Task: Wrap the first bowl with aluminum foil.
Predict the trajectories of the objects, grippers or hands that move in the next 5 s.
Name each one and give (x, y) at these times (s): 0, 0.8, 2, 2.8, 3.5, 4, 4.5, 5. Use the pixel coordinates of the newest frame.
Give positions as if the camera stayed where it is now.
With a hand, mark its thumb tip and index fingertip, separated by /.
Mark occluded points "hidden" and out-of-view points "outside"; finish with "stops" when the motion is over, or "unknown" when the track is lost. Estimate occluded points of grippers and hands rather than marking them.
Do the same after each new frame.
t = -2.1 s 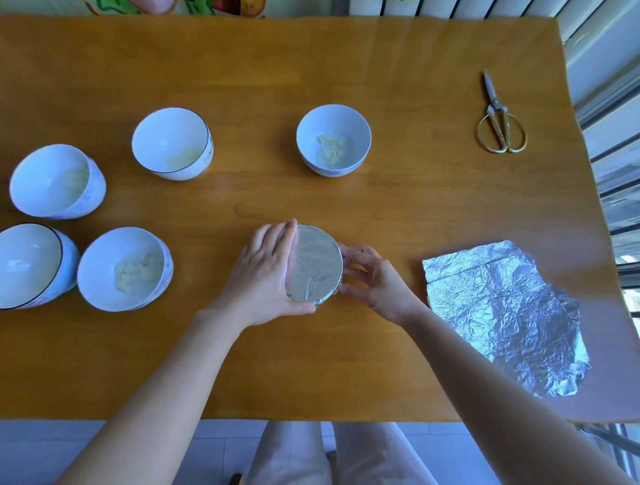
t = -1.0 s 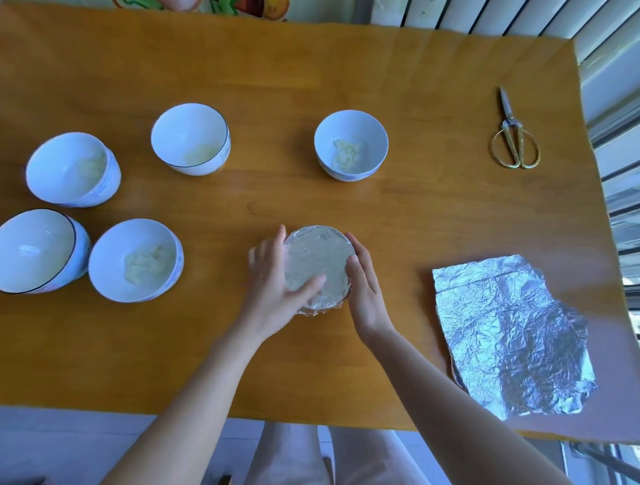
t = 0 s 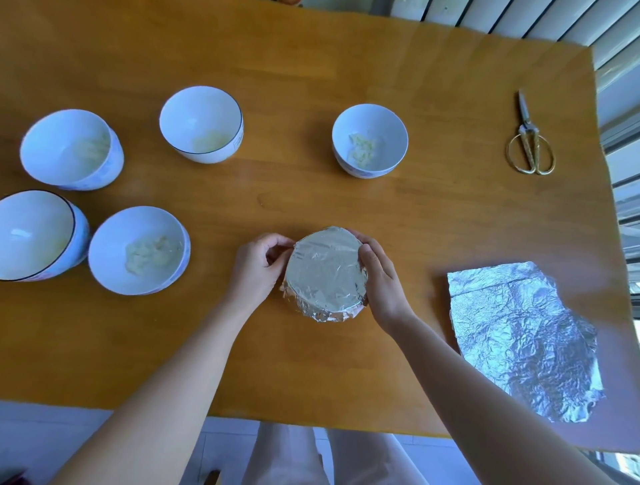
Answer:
left hand: (292, 251)/(297, 245) (325, 314)/(285, 247) (302, 308)/(279, 259) (300, 306)/(285, 277) (301, 303)/(290, 288) (295, 302)/(290, 285) (290, 293)/(290, 286) (271, 292)/(265, 269)
right hand: (361, 245)/(344, 235) (335, 316)/(366, 229) (323, 325)/(304, 228) stops

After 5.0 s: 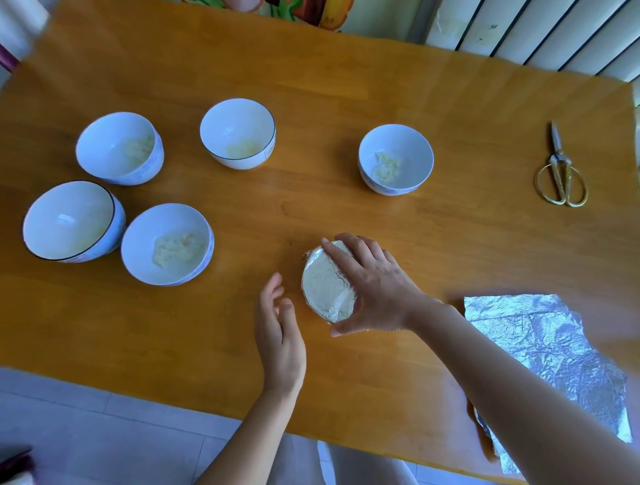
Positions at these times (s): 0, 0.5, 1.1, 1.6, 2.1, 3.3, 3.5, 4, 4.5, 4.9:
foil-covered bowl: (338, 282) (341, 281) (341, 281) (349, 281) (350, 284) (349, 283) (349, 282) (348, 282) (351, 279) (344, 282)
left hand: (285, 296)/(281, 273) (297, 260)/(291, 234) (293, 260)/(296, 239) (297, 247)/(308, 231) (356, 346)/(394, 251) (375, 317)/(387, 271) (374, 317)/(387, 272) (375, 315)/(386, 270) (386, 310)/(392, 254) (280, 246)/(311, 257)
right hand: (330, 334)/(323, 237) (330, 334)/(325, 237) (329, 339)/(326, 232) (398, 308)/(416, 277) (367, 327)/(385, 312) (372, 316)/(379, 313) (372, 314)/(384, 296) (382, 309)/(375, 296) (405, 297)/(395, 283) (387, 284)/(373, 270)

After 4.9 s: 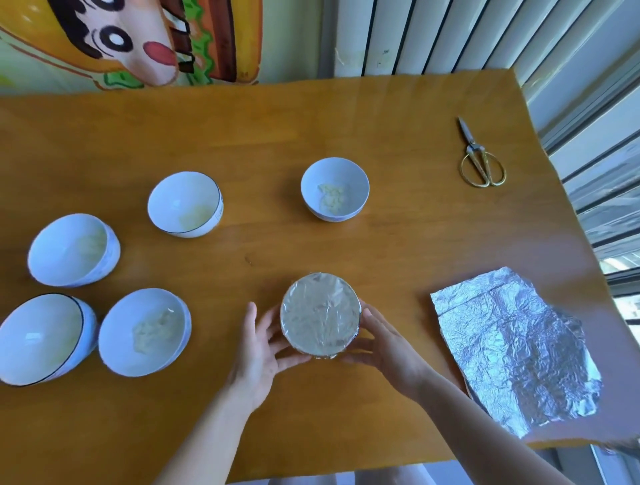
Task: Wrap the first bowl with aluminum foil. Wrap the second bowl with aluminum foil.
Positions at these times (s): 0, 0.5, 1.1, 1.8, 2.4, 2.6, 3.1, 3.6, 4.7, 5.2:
foil-covered bowl: (320, 315) (423, 226) (424, 154) stops
white bowl with chopped garlic: (335, 189) (335, 189) (335, 189) (334, 189) (331, 260) (332, 265) (332, 265) (332, 265) hidden hidden
crinkled aluminum foil sheet: (514, 350) (514, 350) (514, 350) (514, 350) (514, 350) (514, 350) (542, 351) (570, 369) (337, 288) (337, 283)
left hand: (252, 301)/(285, 300) (366, 213)/(390, 214) (389, 133)/(401, 146) (310, 175)/(292, 179) (302, 251)/(302, 247) (326, 268)/(320, 248) (458, 329)/(451, 327) (461, 304)/(459, 303) (287, 261)/(286, 282) (282, 263)/(278, 275)
right hand: (358, 307)/(343, 296) (461, 225)/(438, 222) (456, 153)/(439, 153) (379, 179)/(375, 181) (374, 255)/(373, 250) (409, 276)/(407, 261) (492, 348)/(493, 319) (550, 298)/(560, 274) (389, 274)/(401, 307) (385, 266)/(389, 290)

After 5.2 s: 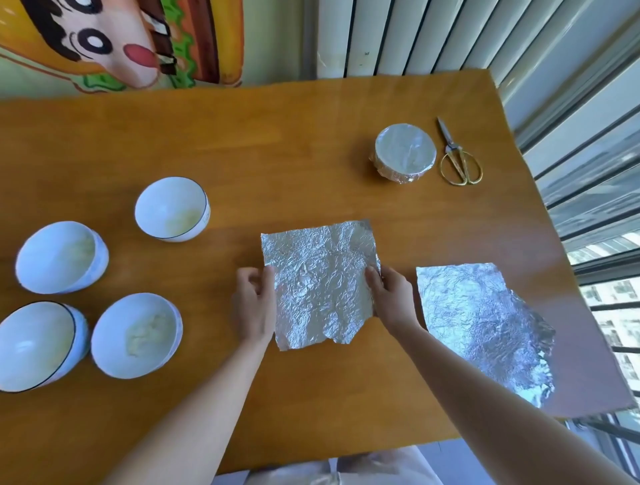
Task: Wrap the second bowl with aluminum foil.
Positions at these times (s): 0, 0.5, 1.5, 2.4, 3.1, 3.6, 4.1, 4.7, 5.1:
crinkled aluminum foil sheet: (320, 284) (325, 277) (317, 263) (310, 261) (317, 267) (311, 263) (308, 258) (305, 258) (304, 253)
left hand: (269, 265)/(265, 276) (357, 314)/(321, 238) (346, 300)/(296, 232) (344, 290)/(286, 238) (315, 236)/(308, 224) (343, 294)/(287, 249) (335, 294)/(278, 244) (307, 272)/(282, 240) (313, 265)/(275, 230)
right hand: (367, 265)/(372, 287) (364, 265)/(370, 268) (326, 266)/(331, 230) (312, 243)/(308, 218) (330, 254)/(339, 234) (314, 241)/(307, 219) (325, 247)/(325, 225) (315, 247)/(311, 217) (311, 253)/(319, 209)

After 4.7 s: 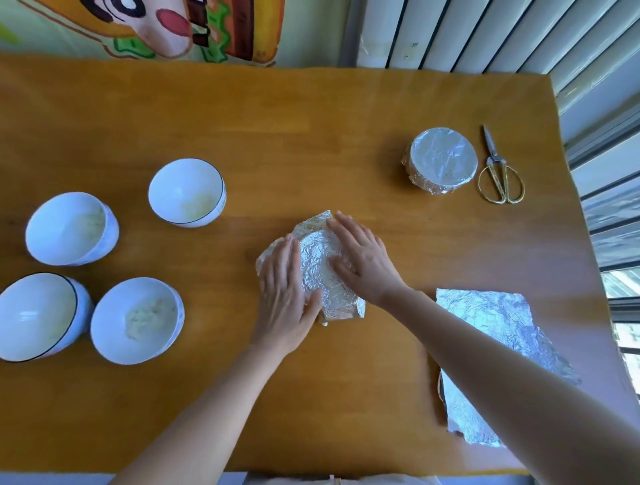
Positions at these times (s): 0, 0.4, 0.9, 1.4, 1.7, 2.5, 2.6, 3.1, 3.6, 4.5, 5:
crinkled aluminum foil sheet: (319, 268) (319, 266) (324, 264) (331, 264) (338, 265) (334, 265) stops
left hand: (319, 281)/(297, 242) (326, 274)/(290, 229) (341, 315)/(300, 232) (345, 305)/(325, 229) (345, 301)/(337, 231) stops
right hand: (331, 254)/(330, 220) (327, 261)/(340, 213) (336, 307)/(345, 223) (338, 302)/(351, 221) (373, 285)/(376, 244) (353, 271)/(358, 240) (354, 271)/(361, 240) (361, 289)/(370, 265) (355, 286)/(360, 284) (357, 283)/(359, 272) (359, 284)/(362, 280)

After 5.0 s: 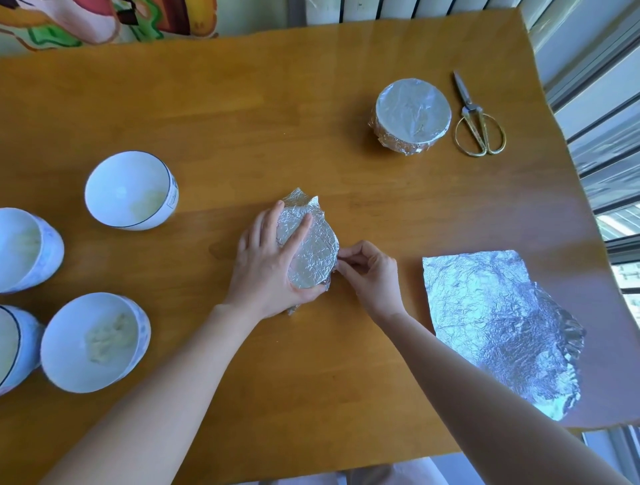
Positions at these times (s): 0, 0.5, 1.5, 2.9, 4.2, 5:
crinkled aluminum foil sheet: (305, 247) (304, 245) (300, 244) (289, 240) (279, 240) (283, 238)
left hand: (325, 284)/(305, 214) (331, 284)/(300, 211) (331, 280)/(290, 210) (299, 237)/(272, 205) (306, 273)/(271, 195) (304, 275)/(275, 204)
right hand: (339, 264)/(341, 260) (331, 276)/(337, 249) (333, 268)/(333, 264) (323, 274)/(327, 265) (322, 247)/(322, 223) (320, 260)/(320, 257)

